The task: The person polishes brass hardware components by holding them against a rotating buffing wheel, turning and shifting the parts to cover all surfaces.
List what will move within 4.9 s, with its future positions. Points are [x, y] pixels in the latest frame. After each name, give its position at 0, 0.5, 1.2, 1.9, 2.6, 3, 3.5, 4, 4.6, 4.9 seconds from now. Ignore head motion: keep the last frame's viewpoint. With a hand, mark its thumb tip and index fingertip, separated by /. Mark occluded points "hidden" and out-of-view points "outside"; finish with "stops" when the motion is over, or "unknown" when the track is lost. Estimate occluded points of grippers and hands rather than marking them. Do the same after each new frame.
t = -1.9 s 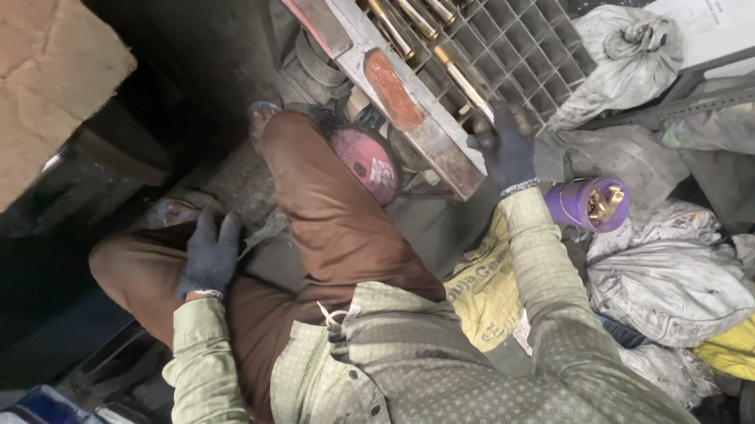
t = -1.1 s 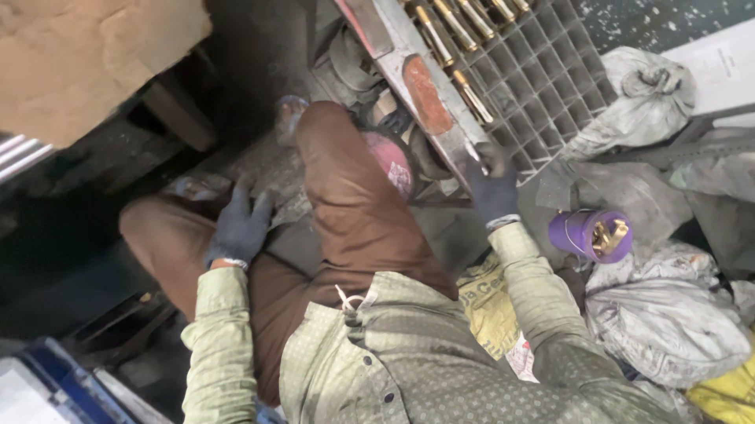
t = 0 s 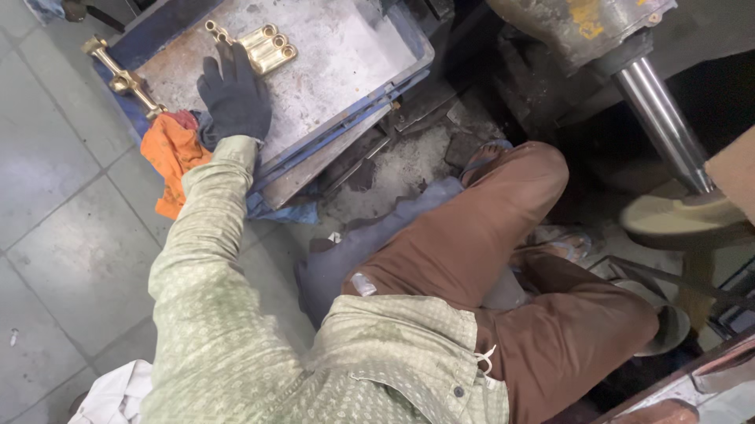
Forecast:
brass L-shaped handle: [274, 59] [276, 65] [609, 267] [619, 273] [634, 282] [624, 345] [664, 290] [652, 269] [631, 257] [629, 253]
left hand: [263, 80]/[233, 39] [263, 83]/[265, 71] [613, 317]/[644, 279] [599, 186]/[623, 241] [614, 200]/[611, 240] [598, 278]/[586, 288] [623, 235]/[620, 245] [617, 214]/[603, 227] [613, 214]/[595, 222] [611, 213]/[596, 229]
right hand: [555, 339]/[574, 334] [547, 322]/[574, 310] [548, 287]/[595, 272] [590, 270]/[588, 275] [622, 265]/[610, 256] [587, 334]/[626, 322] [654, 304]/[655, 298] [637, 275]/[641, 270] [643, 274]/[642, 272] [646, 270]/[640, 269]

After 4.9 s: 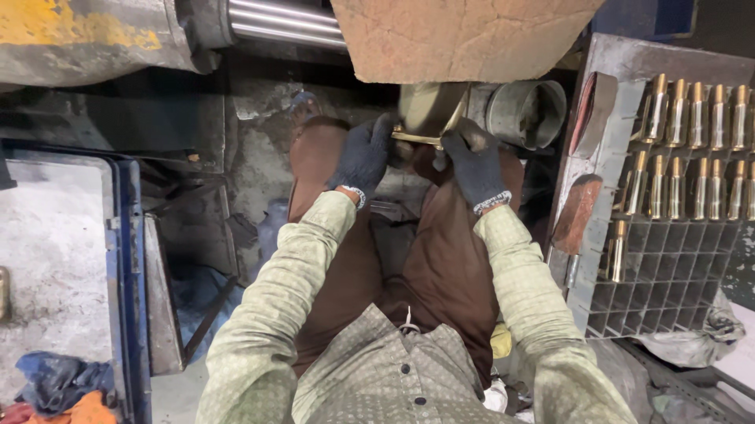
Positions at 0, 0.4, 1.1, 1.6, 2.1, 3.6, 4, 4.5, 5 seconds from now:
brass L-shaped handle: [420, 138] [411, 130] [437, 222] [442, 225] [429, 204] [429, 156] [424, 140] [419, 233] [419, 211]
left hand: [387, 117]/[395, 134] [372, 105]/[386, 126] [405, 152]/[421, 163] [405, 156]/[419, 166] [411, 156]/[424, 159] [397, 142]/[403, 134] [397, 138]/[398, 128] [402, 202]/[403, 173] [442, 236]/[421, 192]
right hand: [445, 136]/[441, 139] [433, 127]/[432, 135] [428, 235]/[456, 219] [431, 241]/[458, 220] [432, 218]/[463, 192] [454, 138]/[426, 141] [447, 125]/[424, 133] [461, 214]/[431, 219] [412, 212]/[400, 198]

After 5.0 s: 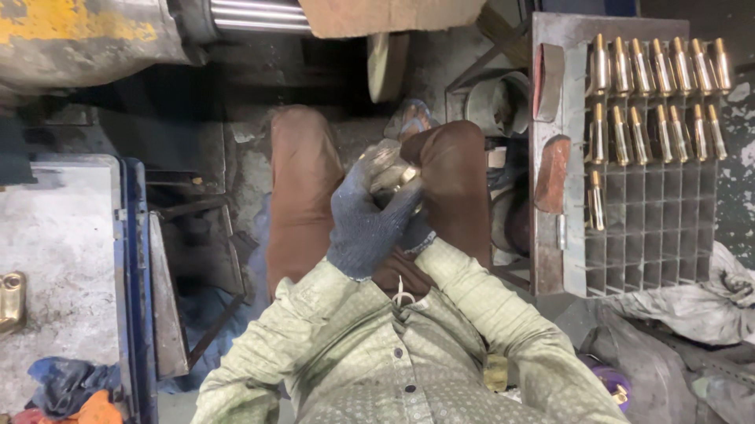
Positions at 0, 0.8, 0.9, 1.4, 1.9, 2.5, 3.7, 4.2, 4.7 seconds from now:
brass L-shaped handle: [401, 177] [403, 167] [407, 161] [393, 141] [381, 126] [426, 191] [394, 149] [391, 147] [380, 146]
left hand: [417, 184]/[393, 146] [364, 109]/[380, 103] [354, 107]/[378, 106] [322, 107]/[364, 107] [326, 96]/[360, 112] [340, 138]/[391, 128] [330, 102]/[366, 108] [323, 115]/[362, 108] [334, 89]/[368, 100]
right hand: [399, 186]/[386, 175] [371, 160]/[372, 171] [370, 155]/[370, 164] [345, 155]/[339, 136] [341, 134]/[330, 119] [384, 221]/[382, 209] [379, 182]/[389, 183] [375, 173]/[385, 169] [372, 184]/[379, 173]

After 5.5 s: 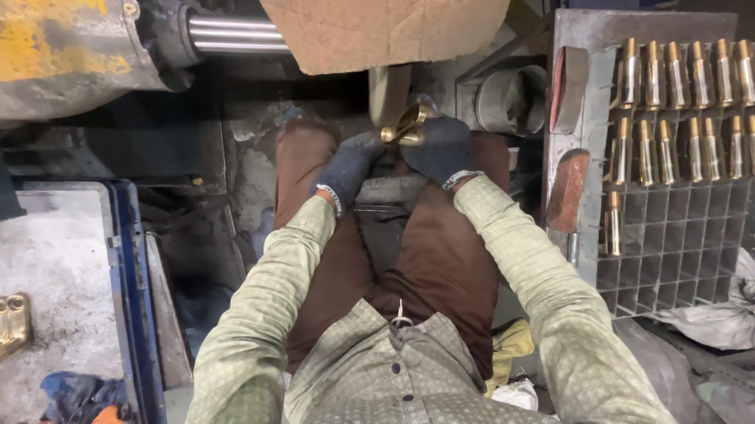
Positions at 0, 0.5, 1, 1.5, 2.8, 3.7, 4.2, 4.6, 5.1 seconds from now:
short steel rod: [573, 247] [573, 247] [573, 247] [573, 247] [573, 247] [567, 217] [551, 237] [454, 192] [452, 177]
brass L-shaped handle: [405, 130] [396, 134] [409, 192] [405, 138] [404, 180] [373, 162] [375, 161] [393, 167] [408, 167]
left hand: [384, 141]/[397, 141] [380, 145]/[385, 149] [372, 149]/[395, 147] [332, 127]/[362, 120] [376, 169]/[395, 171] [364, 151]/[383, 161] [367, 154]/[385, 158] [356, 135]/[378, 138] [363, 129]/[366, 120]
right hand: [401, 137]/[414, 135] [404, 160]/[396, 153] [408, 252]/[400, 239] [402, 157]/[400, 146] [386, 198]/[408, 159] [554, 225]/[575, 224] [555, 229]/[547, 232] [456, 196]/[449, 181] [443, 181]/[444, 165]

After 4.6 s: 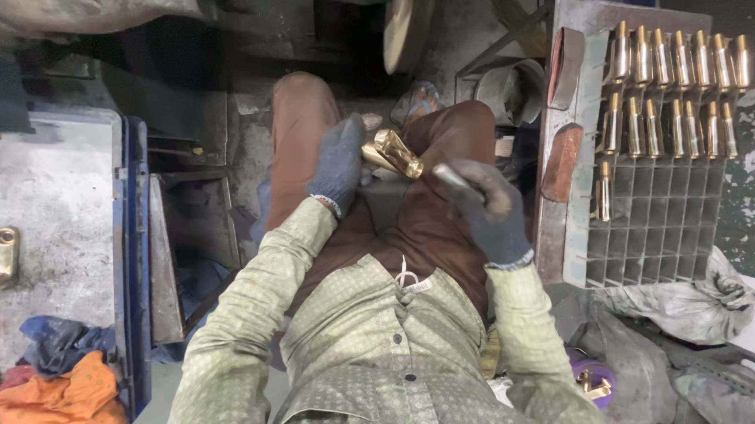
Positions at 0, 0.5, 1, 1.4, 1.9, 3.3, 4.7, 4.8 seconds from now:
short steel rod: [454, 180] [453, 167] [448, 131] [431, 118] [425, 120] [462, 118] [441, 116] [440, 115]
brass L-shaped handle: [393, 154] [409, 154] [407, 129] [400, 114] [392, 115] [420, 116] [412, 115] [413, 115]
left hand: [356, 118]/[379, 123] [364, 112]/[368, 104] [363, 94]/[370, 84] [358, 83]/[369, 87] [355, 87]/[366, 85] [370, 87]/[377, 77] [366, 86]/[372, 79] [372, 85]/[378, 79]
right hand: [456, 186]/[450, 171] [444, 171]/[445, 154] [443, 137]/[439, 120] [434, 123]/[432, 112] [435, 100]/[441, 119] [449, 124]/[452, 110] [451, 102]/[448, 109] [451, 111]/[450, 108]

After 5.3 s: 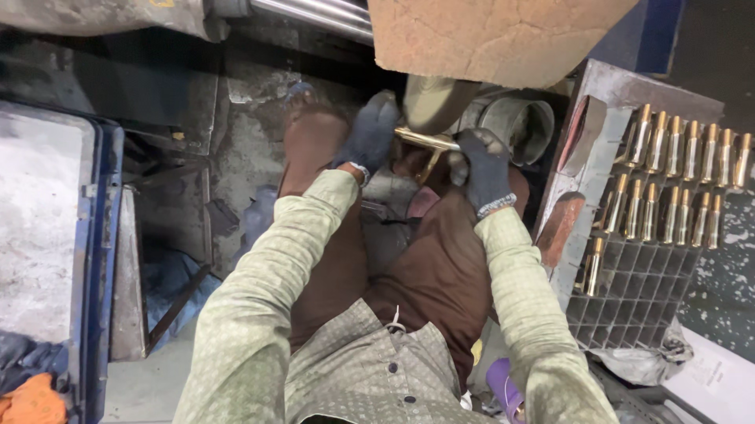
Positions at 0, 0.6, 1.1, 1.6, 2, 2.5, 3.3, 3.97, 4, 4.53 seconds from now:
short steel rod: [455, 147] [451, 143] [452, 144] [452, 153] [448, 143] [430, 145] [459, 180] [636, 349] [643, 350] [610, 310]
brass L-shaped handle: [427, 144] [427, 142] [430, 144] [424, 150] [405, 128] [401, 138] [431, 167] [642, 303] [651, 304] [616, 279]
left hand: [390, 103]/[398, 100] [389, 101]/[393, 96] [388, 103]/[392, 101] [386, 108]/[393, 89] [377, 85]/[379, 66] [365, 93]/[371, 85] [416, 120]/[426, 105] [479, 191]/[491, 167] [469, 184]/[481, 162] [427, 175]/[421, 153]
right hand: [465, 134]/[461, 145] [461, 136]/[459, 135] [465, 137]/[461, 149] [469, 152]/[462, 151] [437, 148]/[440, 137] [440, 141]/[441, 144] [480, 179]/[466, 174] [646, 364]/[644, 350] [653, 365]/[652, 353] [623, 321]/[618, 316]

